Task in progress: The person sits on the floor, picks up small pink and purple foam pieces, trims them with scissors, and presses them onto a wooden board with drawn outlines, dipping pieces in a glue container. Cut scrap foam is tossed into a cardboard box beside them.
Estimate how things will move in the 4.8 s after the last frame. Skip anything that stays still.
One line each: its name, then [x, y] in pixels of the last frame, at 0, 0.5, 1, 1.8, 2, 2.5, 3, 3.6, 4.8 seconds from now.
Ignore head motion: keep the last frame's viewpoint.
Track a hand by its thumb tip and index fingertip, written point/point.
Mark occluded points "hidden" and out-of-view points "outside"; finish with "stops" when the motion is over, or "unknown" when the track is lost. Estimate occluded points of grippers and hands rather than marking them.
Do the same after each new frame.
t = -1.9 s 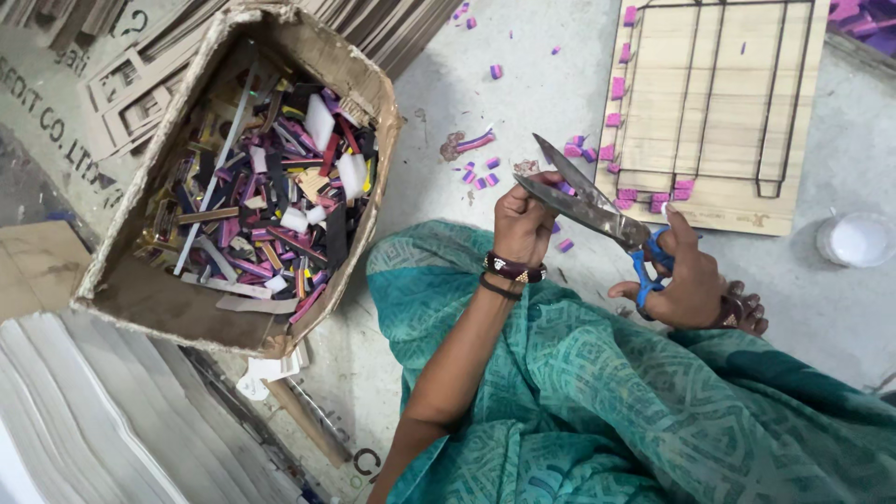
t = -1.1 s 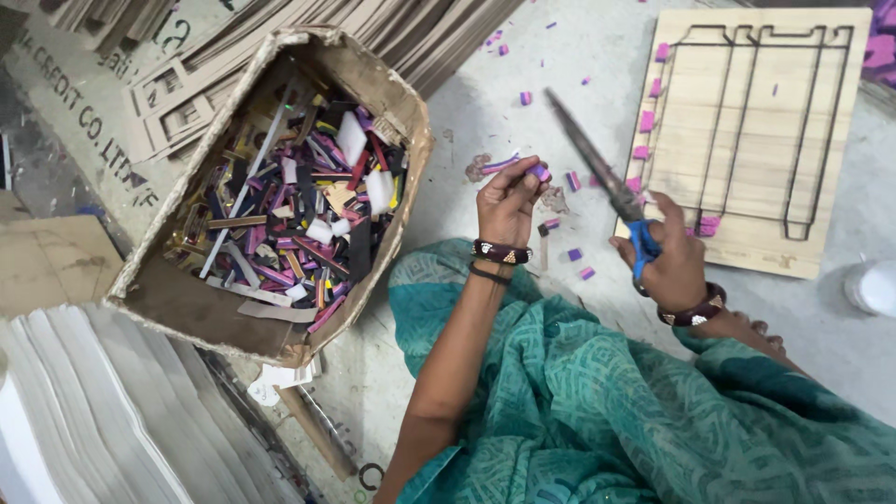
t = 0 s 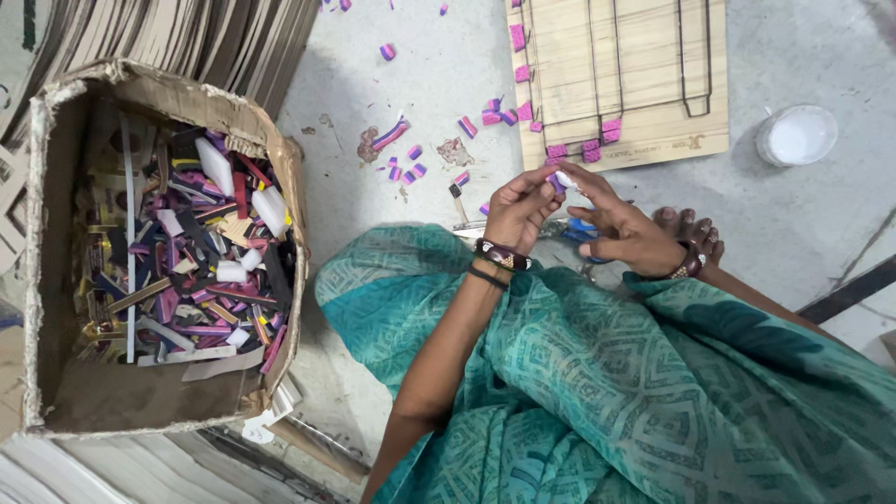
small pink and purple foam block: [557, 182] [555, 185] [568, 197] [688, 106] [681, 113] [687, 113] [701, 109] stops
left hand: [546, 189]/[553, 170] [540, 190]/[545, 173] [549, 202]/[563, 184] [642, 114]/[654, 107] [639, 124]/[646, 116] [652, 110]/[660, 112] [674, 95]/[690, 86] [596, 26]/[607, 20] outside
right hand: [584, 253]/[565, 177] [600, 224]/[566, 192] [627, 203]/[612, 152] [603, 257]/[611, 235] [608, 248]/[601, 228] [643, 255]/[618, 233] [619, 255]/[626, 218] [586, 250]/[570, 213] [537, 316]/[522, 264]

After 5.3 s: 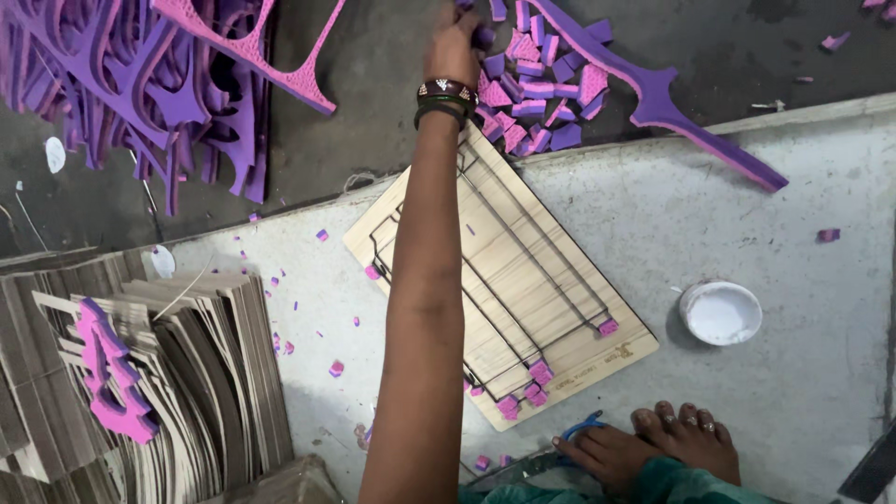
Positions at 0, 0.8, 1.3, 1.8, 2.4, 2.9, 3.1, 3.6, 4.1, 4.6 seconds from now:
blue-handled scissors: [532, 463] [532, 463] [560, 466] [570, 450] [578, 443] [560, 498] [556, 502] outside outside outside
oblong purple and pink foam piece: [466, 8] [456, 279] [473, 412] [494, 388] [532, 388] [524, 402] [524, 405] [522, 398] [519, 405] [521, 406]
left hand: [475, 46]/[483, 16] [452, 287]/[444, 280] [479, 421]/[463, 408] [499, 403]/[481, 388] [533, 403]/[514, 393] [516, 429]/[494, 368] [517, 426]/[502, 368] [516, 421]/[503, 364] [506, 427]/[500, 367] [509, 427]/[505, 367]
right hand: [594, 470]/[559, 440] [591, 409]/[553, 399] [612, 438]/[580, 373] [640, 441]/[610, 348] [644, 442]/[619, 344] [652, 485]/[592, 370] [657, 494]/[588, 378] outside/[582, 386] outside/[586, 387] outside/[582, 393]

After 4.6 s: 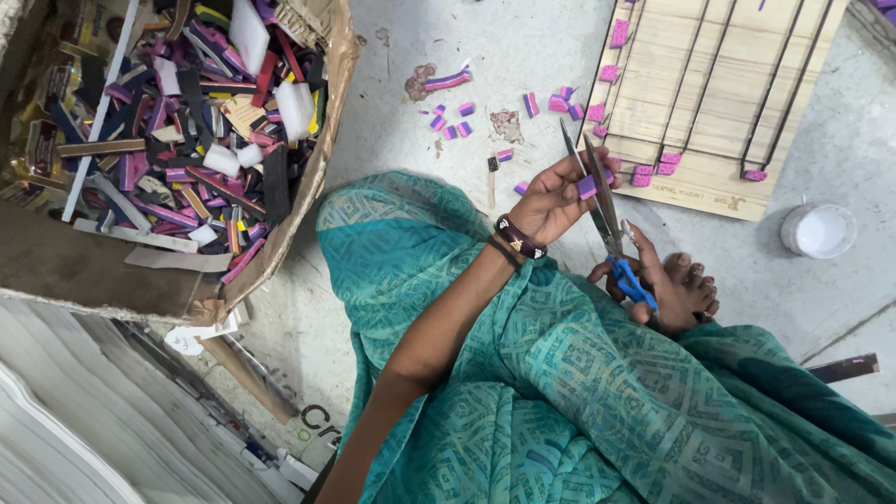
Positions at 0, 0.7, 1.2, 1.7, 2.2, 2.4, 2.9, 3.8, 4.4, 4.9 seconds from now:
blue-handled scissors: [612, 241] [595, 217] [569, 218] [599, 251] [587, 239] stops
oblong purple and pink foam piece: [589, 186] [582, 178] [540, 173] [504, 148] [546, 182] [577, 182] [594, 183] [588, 194] [582, 200] [590, 204]
left hand: [571, 189]/[603, 151] [567, 183]/[592, 150] [524, 166]/[551, 145] [507, 150]/[509, 126] [538, 163]/[552, 160] [569, 178]/[578, 160] [575, 187]/[582, 168] [571, 196]/[579, 179] [563, 200]/[574, 184] [568, 203]/[581, 189]
right hand: [642, 316]/[625, 224] [607, 287]/[606, 213] [571, 265]/[586, 219] [612, 306]/[636, 235] [584, 235]/[595, 183] [577, 227]/[592, 168] [613, 247]/[620, 181] [603, 246]/[608, 186] [616, 241]/[600, 206] [653, 252]/[676, 206]

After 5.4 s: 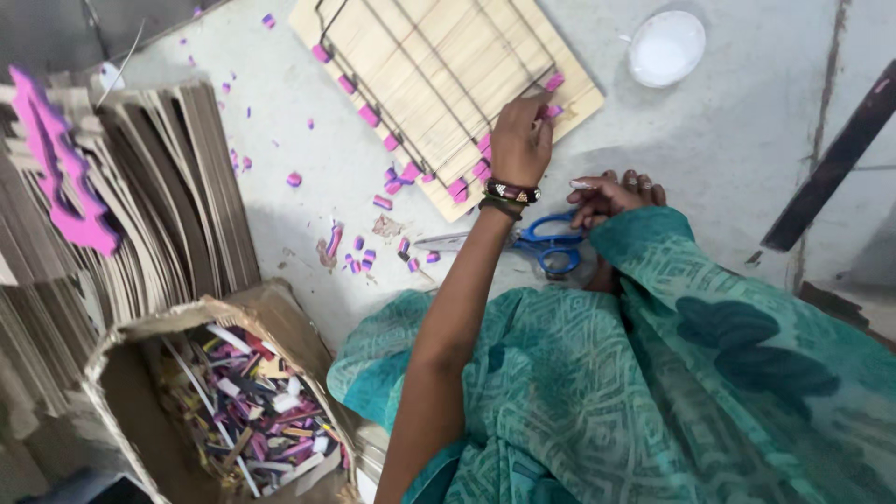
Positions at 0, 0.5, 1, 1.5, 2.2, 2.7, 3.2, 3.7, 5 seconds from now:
oblong purple and pink foam piece: [553, 111] [557, 95] [557, 95] [558, 96] [533, 119] stops
left hand: [547, 121]/[548, 96] [552, 107]/[553, 98] [551, 107]/[555, 99] [558, 109]/[557, 106] [353, 227]/[347, 234] [333, 251]/[336, 249] [339, 231]/[347, 223] [355, 219]/[356, 220] [334, 256]/[340, 252]
right hand: [592, 221]/[576, 190] [582, 231]/[568, 198] [583, 232]/[567, 197] [586, 232]/[572, 201] [609, 188]/[604, 158] [650, 90]/[682, 14] [651, 62]/outside [636, 111]/[651, 23] outside

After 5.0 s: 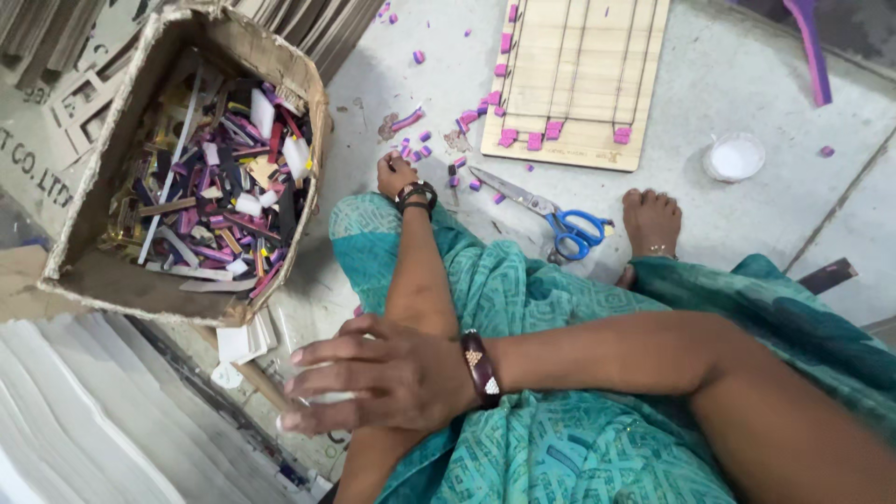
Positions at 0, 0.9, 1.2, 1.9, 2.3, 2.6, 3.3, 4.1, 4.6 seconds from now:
left hand: [389, 137]/[393, 140] [407, 140]/[399, 141] [415, 143]/[406, 141] [372, 113]/[370, 119] [414, 110]/[412, 114] [423, 117]/[421, 118] [413, 116]/[415, 122] [370, 131]/[372, 133] [392, 117]/[388, 140]
right hand: [351, 402]/[301, 412] [392, 311]/[345, 319] [365, 387]/[315, 391] [554, 152]/[556, 98] [561, 132]/[534, 89] [558, 128]/[529, 97] [560, 142]/[555, 98] [579, 255]/[575, 203] [563, 249]/[559, 196]

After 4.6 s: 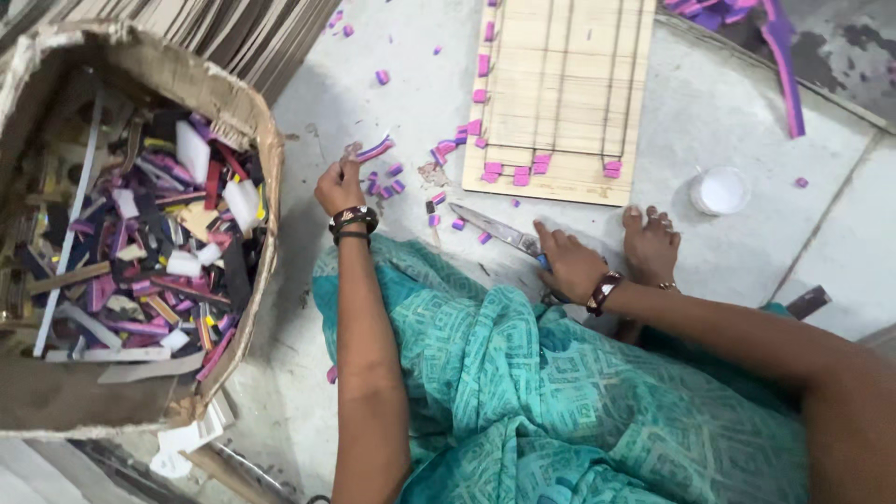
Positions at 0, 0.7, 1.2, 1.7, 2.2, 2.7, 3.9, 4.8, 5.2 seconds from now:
blue-handled scissors: [526, 245] [526, 245] [526, 245] [526, 245] [526, 245] [549, 249] [615, 275] [595, 279] [595, 279]
squarish purple and pink foam piece: [445, 147] [445, 147] [445, 147] [445, 147] [445, 147] [445, 147] [466, 182] [606, 222] [604, 230]
left hand: [351, 143]/[348, 169] [363, 150]/[359, 144] [385, 156]/[385, 155] [363, 154]/[363, 153] [325, 156]/[320, 155] [351, 135]/[352, 141] [456, 193]/[460, 177] [581, 230]/[591, 219] [581, 238]/[590, 228]
right hand: [545, 278]/[538, 222] [558, 231]/[563, 200] [597, 133]/[665, 84] [643, 125]/[678, 81] [571, 298]/[552, 250] [584, 296]/[569, 225] [669, 308]/[666, 269] [684, 254]/[694, 238] [685, 271]/[689, 255]

